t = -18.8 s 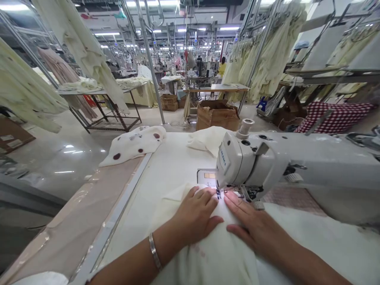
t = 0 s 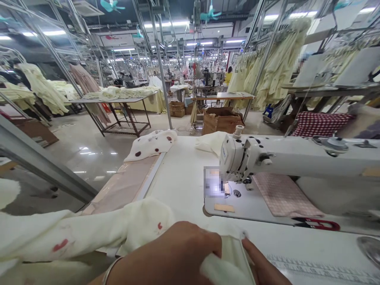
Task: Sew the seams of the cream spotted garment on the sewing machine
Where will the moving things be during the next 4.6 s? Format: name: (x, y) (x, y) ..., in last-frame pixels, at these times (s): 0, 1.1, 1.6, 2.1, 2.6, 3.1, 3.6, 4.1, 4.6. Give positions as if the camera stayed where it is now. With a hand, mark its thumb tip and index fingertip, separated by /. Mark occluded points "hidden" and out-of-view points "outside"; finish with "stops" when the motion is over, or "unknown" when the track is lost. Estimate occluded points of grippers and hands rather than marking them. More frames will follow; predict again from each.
cream garment with red printed spots: (148, 230) (159, 226) (141, 243) (166, 234) (161, 228) (170, 209) (172, 207) (177, 200) (173, 197)
left hand: outside/(217, 267) (199, 196)/(211, 197) (170, 193)/(177, 200) (211, 193)/(214, 197) (222, 227)/(222, 211) (225, 210)/(223, 196) (223, 212)/(223, 211) (221, 196)/(220, 197) (217, 189)/(218, 188)

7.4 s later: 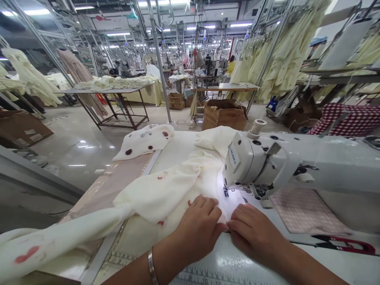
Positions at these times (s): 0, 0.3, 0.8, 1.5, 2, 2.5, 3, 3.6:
cream garment with red printed spots: (165, 198) (165, 197) (164, 197) (164, 196) (163, 194) (164, 195) (162, 194) (174, 218)
left hand: (222, 227)/(220, 222) (221, 209)/(224, 195) (222, 210)/(225, 191) (221, 207)/(225, 192) (224, 207)/(224, 214) (227, 206)/(225, 212) (223, 194)/(222, 198) (194, 229)/(190, 220)
right hand: (233, 225)/(232, 233) (232, 220)/(227, 218) (235, 213)/(227, 206) (232, 214)/(232, 221) (240, 198)/(233, 205) (241, 201)/(240, 200) (240, 196)/(243, 196) (231, 230)/(223, 226)

